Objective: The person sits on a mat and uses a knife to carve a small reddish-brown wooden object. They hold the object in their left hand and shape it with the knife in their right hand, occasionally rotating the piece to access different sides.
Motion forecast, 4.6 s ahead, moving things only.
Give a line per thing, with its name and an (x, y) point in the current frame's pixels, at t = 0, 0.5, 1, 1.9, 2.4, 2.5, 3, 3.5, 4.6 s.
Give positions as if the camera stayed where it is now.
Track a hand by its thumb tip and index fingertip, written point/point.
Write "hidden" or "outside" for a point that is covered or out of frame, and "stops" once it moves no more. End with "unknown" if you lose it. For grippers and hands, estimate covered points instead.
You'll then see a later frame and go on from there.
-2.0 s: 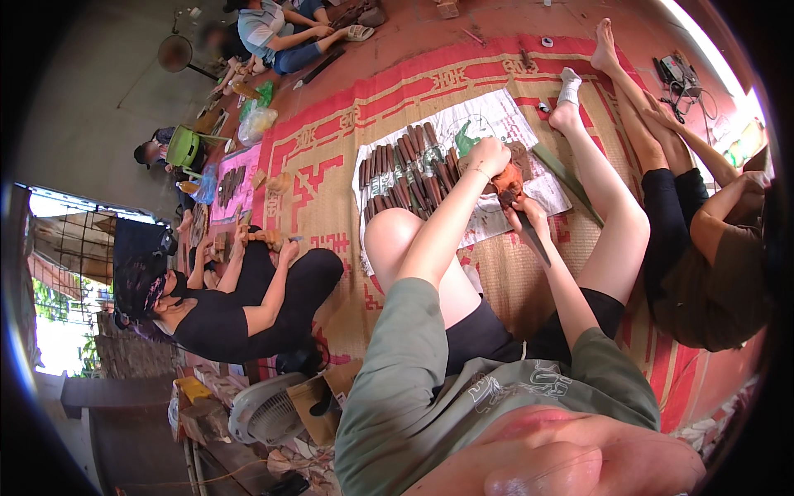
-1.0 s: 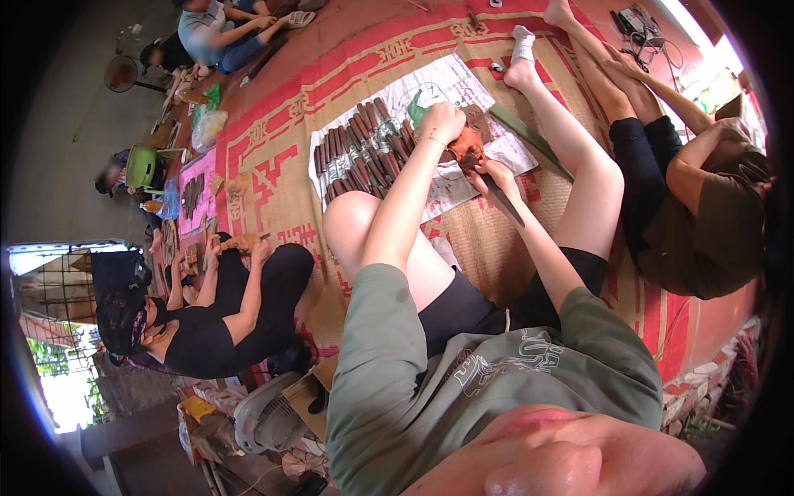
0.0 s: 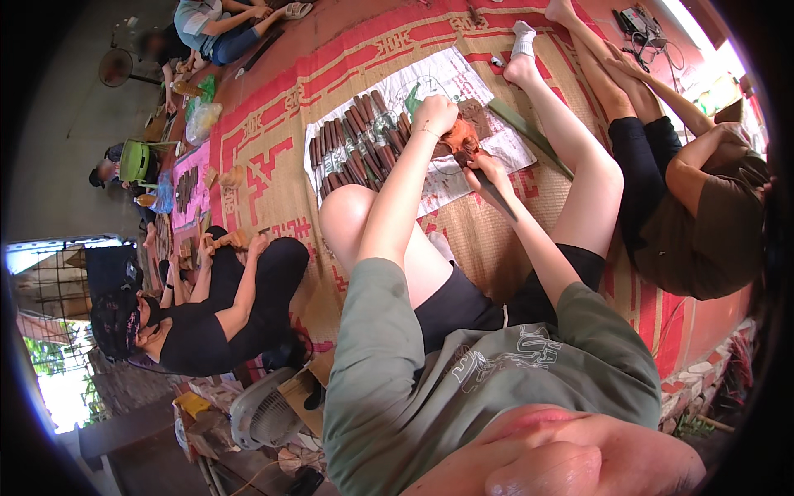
right hand: (469, 170)/(475, 166) (467, 161)/(472, 158) (473, 168)/(480, 167) (466, 162)/(474, 159) (470, 174)/(477, 169) (466, 166)/(473, 162) (468, 163)/(477, 160) (471, 164)/(478, 160) (485, 170)/(490, 169)

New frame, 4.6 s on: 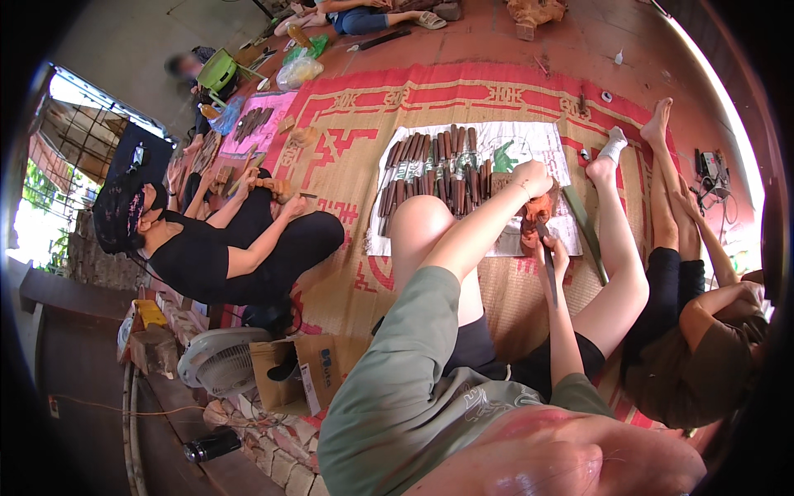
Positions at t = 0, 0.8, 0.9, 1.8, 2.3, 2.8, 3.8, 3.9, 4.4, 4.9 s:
long dark carving knife: (550, 264) (562, 278) stops
right hand: (542, 241)/(546, 241) (550, 257)/(553, 258) stops

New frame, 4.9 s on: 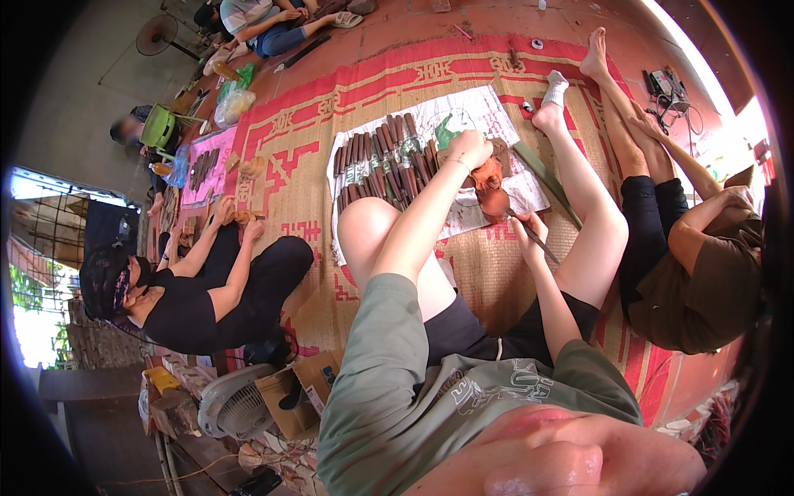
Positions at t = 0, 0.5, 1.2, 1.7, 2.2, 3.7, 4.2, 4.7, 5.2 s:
long dark carving knife: (532, 236) (533, 237) (534, 236) (509, 243) (506, 246) (507, 244) (514, 209) (503, 226) (506, 227)
right hand: (514, 219)/(518, 221) (513, 219)/(517, 221) (514, 219)/(518, 221) (503, 250)/(507, 247) (502, 257)/(505, 253) (502, 251)/(506, 248) (491, 188)/(502, 188) (487, 195)/(498, 199) (487, 193)/(498, 198)

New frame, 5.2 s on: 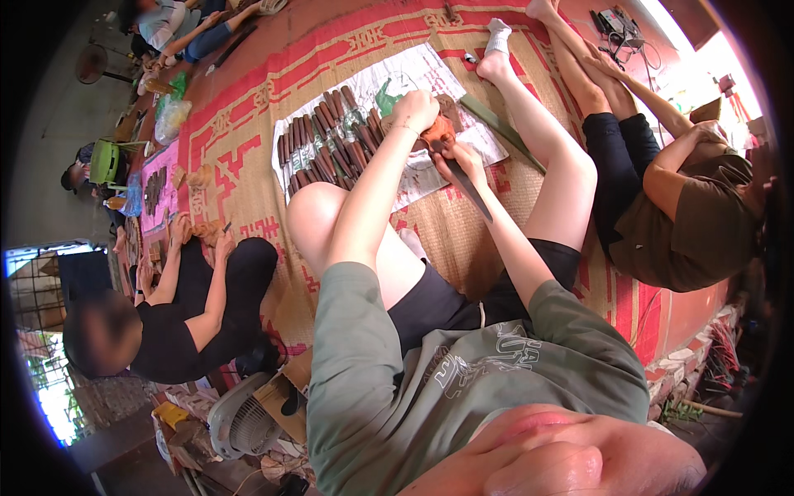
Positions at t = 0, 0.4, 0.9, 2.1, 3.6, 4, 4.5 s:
long dark carving knife: (465, 185) (464, 175) (469, 179) (468, 181) (473, 170) stops

